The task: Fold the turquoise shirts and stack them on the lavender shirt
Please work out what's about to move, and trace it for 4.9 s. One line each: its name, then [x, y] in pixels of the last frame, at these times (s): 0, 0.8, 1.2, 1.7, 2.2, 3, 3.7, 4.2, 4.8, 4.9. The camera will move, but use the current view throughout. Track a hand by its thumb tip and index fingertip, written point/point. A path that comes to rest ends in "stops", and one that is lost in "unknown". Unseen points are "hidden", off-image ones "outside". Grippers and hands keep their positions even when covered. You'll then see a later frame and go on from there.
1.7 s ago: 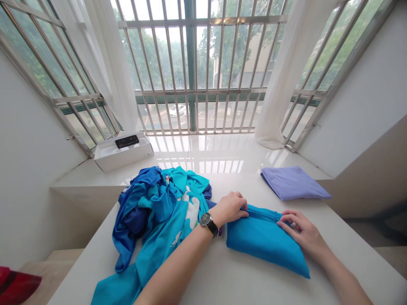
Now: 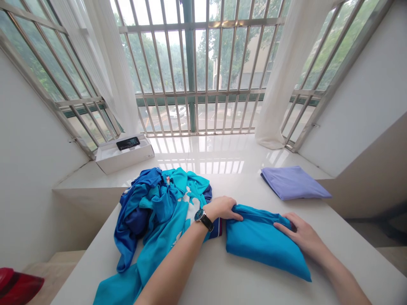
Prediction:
folded turquoise shirt: [266, 239] [274, 219] [267, 236] [264, 241] [261, 237] [260, 237] [261, 235] stops
left hand: [245, 220]/[234, 212] [240, 208]/[245, 208] [238, 250]/[243, 241] [273, 241]/[265, 216] [273, 261]/[255, 212] [272, 267]/[256, 213] [271, 256]/[254, 212] [269, 255]/[254, 212] unknown
right hand: [274, 222]/[277, 223] [298, 233]/[295, 226] [313, 281]/[290, 264] [265, 225]/[263, 213] [265, 235]/[271, 215] [260, 237]/[264, 216] [266, 237]/[278, 216] stops

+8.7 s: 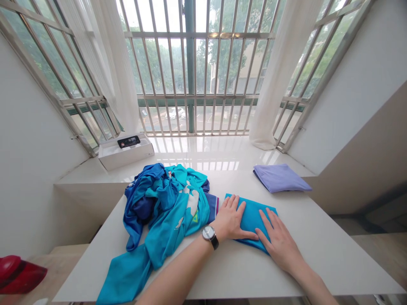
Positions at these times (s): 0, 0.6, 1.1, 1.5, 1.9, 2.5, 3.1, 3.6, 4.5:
right hand: [257, 229]/[260, 212] [256, 229]/[260, 211] [248, 226]/[250, 207] [255, 235]/[259, 212] [256, 235]/[260, 213] unknown

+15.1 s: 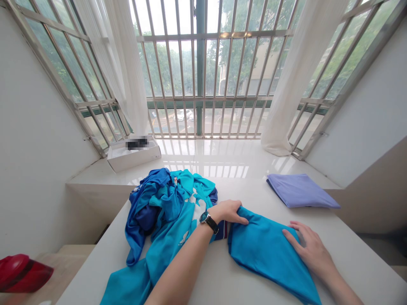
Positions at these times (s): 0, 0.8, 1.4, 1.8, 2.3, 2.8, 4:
folded turquoise shirt: [270, 249] [270, 249] [270, 249] [270, 249] [269, 250] [266, 249] [285, 233]
left hand: [250, 224]/[242, 213] [250, 224]/[242, 213] [249, 224]/[242, 212] [250, 224]/[241, 212] [250, 227]/[242, 213] [249, 221]/[240, 216] [257, 241]/[270, 240]
right hand: [285, 231]/[287, 228] [285, 231]/[287, 228] [285, 231]/[287, 228] [284, 231]/[287, 228] [285, 230]/[288, 230] [284, 231]/[288, 231] [327, 268]/[318, 259]

